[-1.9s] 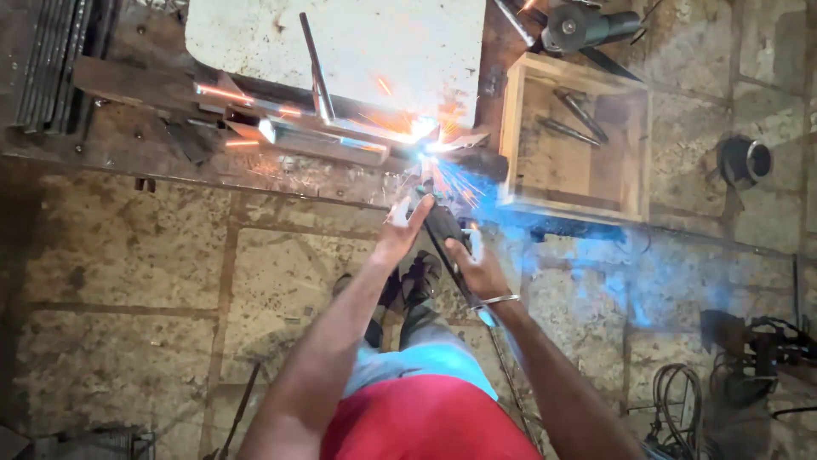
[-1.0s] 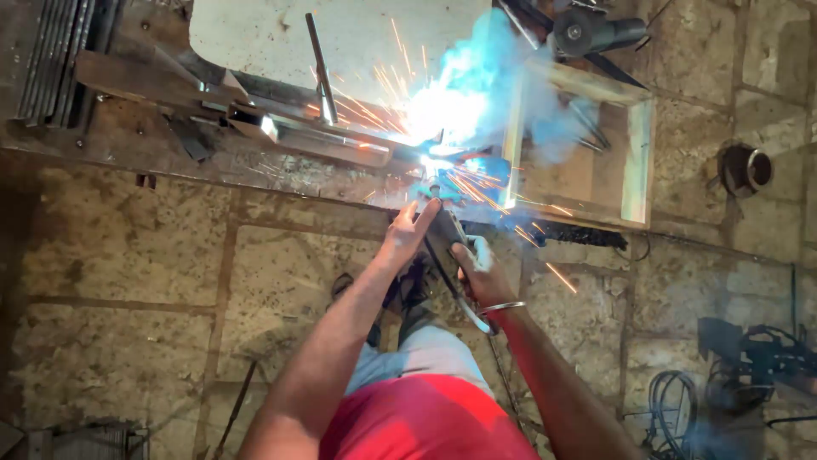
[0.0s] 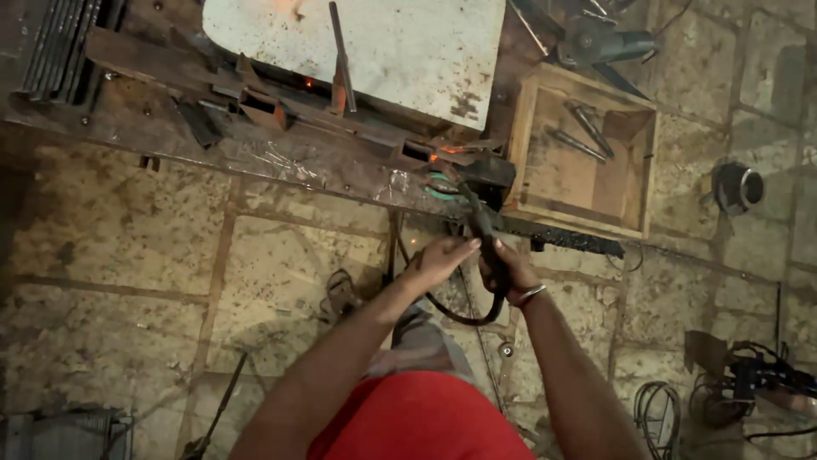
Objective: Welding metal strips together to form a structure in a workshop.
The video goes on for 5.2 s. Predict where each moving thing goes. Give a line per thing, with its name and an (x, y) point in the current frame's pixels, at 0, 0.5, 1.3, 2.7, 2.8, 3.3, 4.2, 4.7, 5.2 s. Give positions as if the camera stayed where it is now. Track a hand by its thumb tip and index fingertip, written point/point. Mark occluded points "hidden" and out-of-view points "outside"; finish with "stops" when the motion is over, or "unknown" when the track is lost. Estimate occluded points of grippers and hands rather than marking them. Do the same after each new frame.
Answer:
black MIG welding torch: (485, 234) (439, 241) (449, 230) (456, 233) (456, 233) (457, 232) (461, 229) (508, 236) (507, 211)
left hand: (472, 243)/(472, 251) (440, 251)/(436, 269) (460, 230)/(465, 238) (464, 231)/(469, 244) (464, 231)/(469, 244) (466, 231)/(470, 244) (471, 230)/(476, 242) (404, 252)/(409, 262) (400, 293)/(405, 291)
right hand: (494, 241)/(482, 247) (444, 274)/(463, 249) (455, 255)/(477, 242) (461, 254)/(481, 241) (461, 253)/(482, 240) (464, 253)/(481, 242) (472, 253)/(489, 234) (514, 256)/(515, 242) (519, 226)/(517, 227)

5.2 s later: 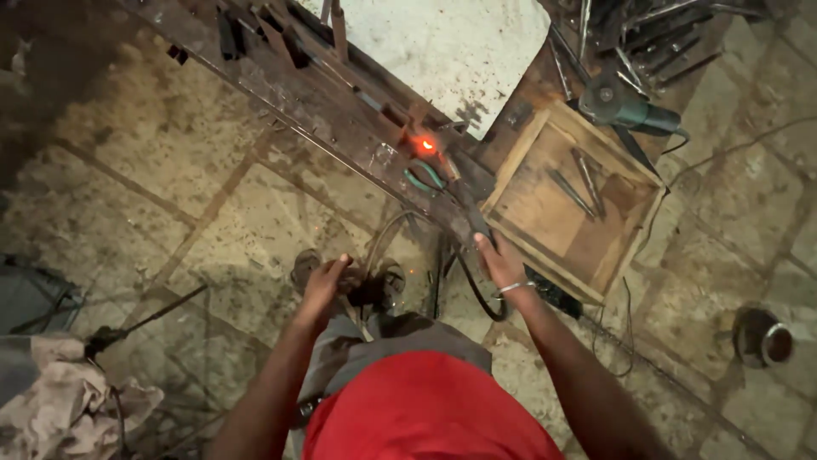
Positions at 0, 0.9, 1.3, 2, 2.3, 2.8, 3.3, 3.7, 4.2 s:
black MIG welding torch: (475, 220) (467, 209) (467, 211) (472, 212) (504, 212) (571, 210) outside (424, 19) (428, 28)
left hand: (344, 256)/(353, 262) (354, 255)/(360, 260) (356, 252)/(362, 258) (359, 244)/(366, 249) (360, 227)/(366, 232) (337, 170)/(347, 180) (254, 110)/(273, 120) (263, 106)/(276, 115) (270, 122)/(284, 126)
right hand: (478, 236)/(481, 241) (473, 227)/(471, 237) (470, 226)/(470, 238) (474, 226)/(469, 232) (507, 225)/(501, 233) (569, 218)/(545, 229) outside (414, 21)/(423, 33) (415, 30)/(440, 28)

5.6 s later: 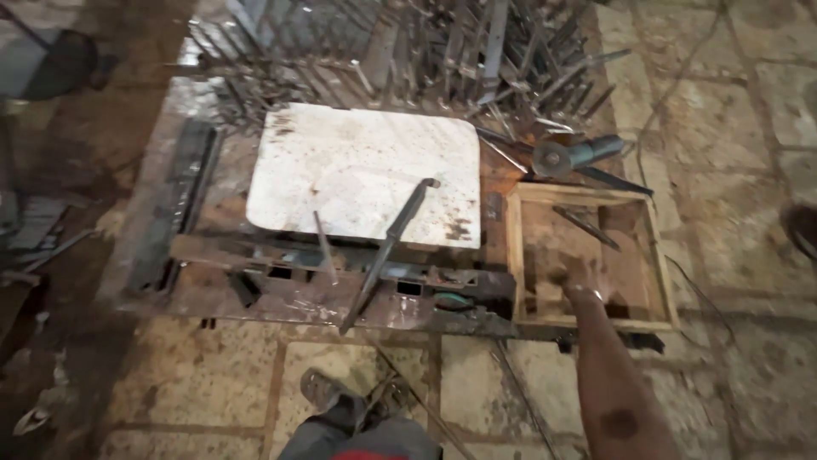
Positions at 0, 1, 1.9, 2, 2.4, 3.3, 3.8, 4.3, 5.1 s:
short shiny steel pin: hidden (404, 380) (246, 249) (250, 248) (241, 249) (251, 259) (244, 252) (253, 257) (243, 255)
small flat metal bracket: (244, 287) (244, 287) (244, 287) (244, 287) (244, 287) (244, 287) (245, 299) (212, 302) (201, 282)
left hand: (226, 452)/(222, 436) (215, 236)/(216, 223) (235, 265)/(257, 247) (246, 263)/(264, 248) (244, 268)/(263, 248) (242, 274)/(263, 253) (235, 264)/(261, 245) (240, 268)/(264, 251) (233, 263)/(259, 243)
right hand: (565, 276)/(576, 262) (413, 396)/(413, 384) (225, 245)/(249, 248) (219, 243)/(243, 248) (210, 241)/(227, 241) (220, 313)/(242, 305) (235, 299)/(251, 285) (202, 309)/(233, 307) (195, 285)/(223, 289)

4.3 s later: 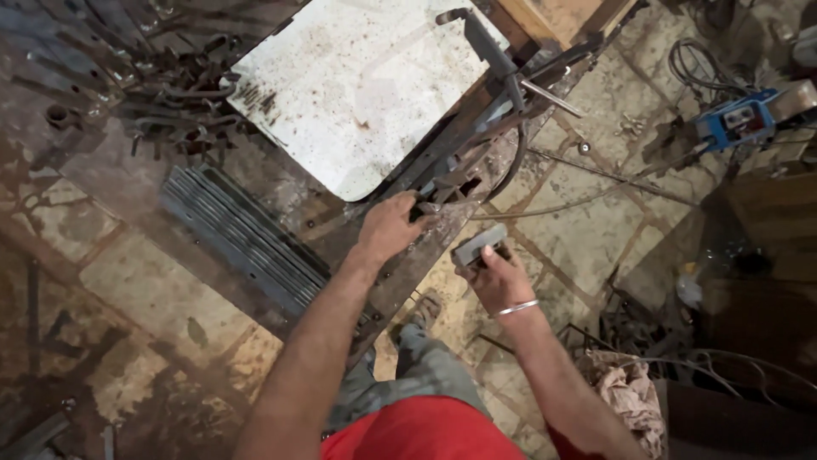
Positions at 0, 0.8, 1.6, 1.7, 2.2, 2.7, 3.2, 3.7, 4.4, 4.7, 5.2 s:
black MIG welding torch: (486, 45) (486, 45) (486, 45) (486, 45) (486, 45) (486, 45) (486, 45) (562, 11) (579, 278) (500, 336) (429, 375)
small flat metal bracket: (480, 244) (487, 229) (453, 217) (455, 214) (442, 205) (474, 211) (455, 199) (450, 202) (454, 211) (456, 215) (453, 221)
left hand: (435, 221)/(415, 200) (436, 219)/(418, 193) (440, 226)/(420, 196) (440, 229)/(421, 198) (426, 222)/(419, 198) (427, 228)/(416, 198) (405, 219)/(404, 203) (404, 215)/(399, 199) (441, 238)/(416, 212) (436, 234)/(416, 206) (426, 235)/(425, 209)
right hand: (486, 252)/(482, 237) (492, 234)/(493, 221) (436, 210)/(468, 205) (434, 208)/(465, 204) (418, 210)/(441, 201) (447, 233)/(470, 202) (500, 46)/(519, 18) (559, 35)/(541, 35) (591, 280)/(565, 280) (502, 354)/(490, 348) (424, 391)/(431, 372)

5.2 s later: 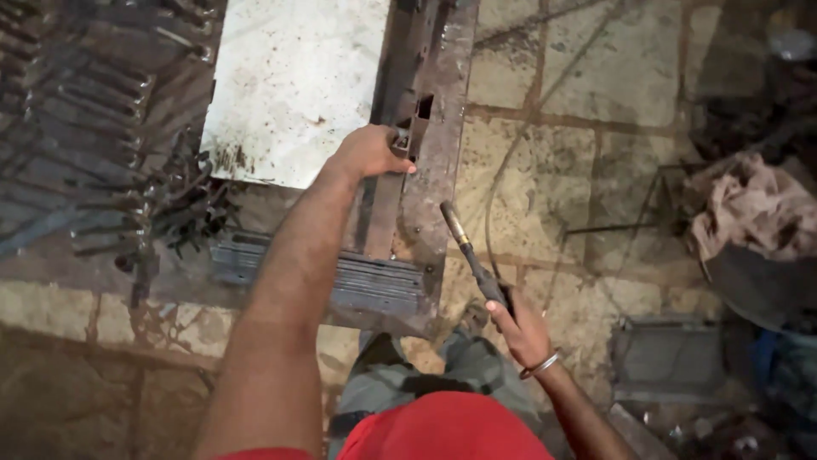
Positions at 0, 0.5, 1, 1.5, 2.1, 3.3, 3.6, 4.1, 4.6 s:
black MIG welding torch: (490, 289) (429, 275) (419, 252) (421, 247) (421, 245) (464, 325) (452, 325) (346, 306) (339, 288)
left hand: (413, 172)/(401, 151) (408, 173)/(400, 153) (408, 172)/(401, 153) (407, 172)/(400, 152) (409, 174)/(402, 155) (397, 194)/(387, 182) (407, 315)/(405, 313) (331, 302)/(329, 306) (313, 306)/(320, 294)
right hand: (489, 304)/(493, 286) (424, 289)/(446, 275) (409, 258)/(435, 257) (413, 250)/(438, 255) (414, 251)/(431, 255) (457, 333)/(470, 318) (444, 337)/(464, 318) (368, 346)/(395, 317) (359, 334)/(378, 294)

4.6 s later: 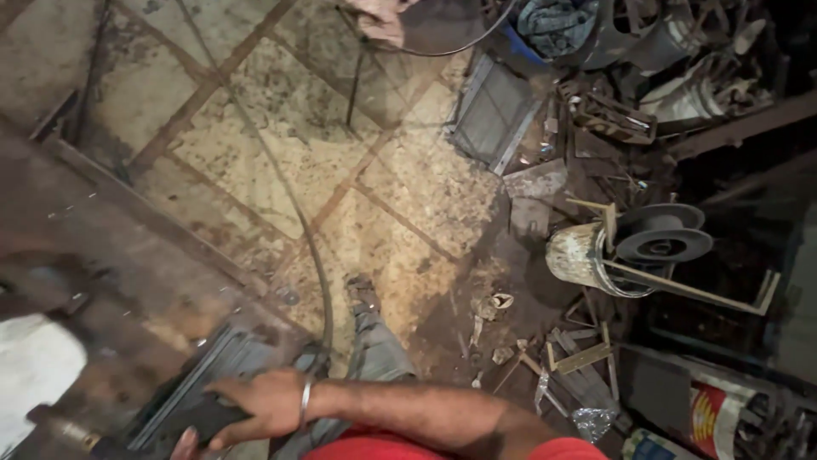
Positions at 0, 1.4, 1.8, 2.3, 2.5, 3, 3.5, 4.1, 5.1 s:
black MIG welding torch: (198, 419) (65, 400) (81, 395) (85, 399) (92, 398) (97, 403) (109, 385) (122, 385) (154, 362)
left hand: (219, 443)/(217, 426) (30, 398)/(92, 378) (59, 381)/(102, 377) (56, 382)/(101, 388) (67, 380)/(116, 385) (57, 395)/(80, 357) (93, 372)/(131, 376) (109, 364)/(147, 363) (125, 349)/(179, 341)
right hand: (217, 449)/(213, 390) (56, 449)/(95, 403) (55, 441)/(103, 396) (61, 434)/(112, 390) (60, 435)/(113, 390) (85, 440)/(113, 391) (88, 423)/(115, 381) (92, 422)/(126, 382) (142, 385)/(161, 351)

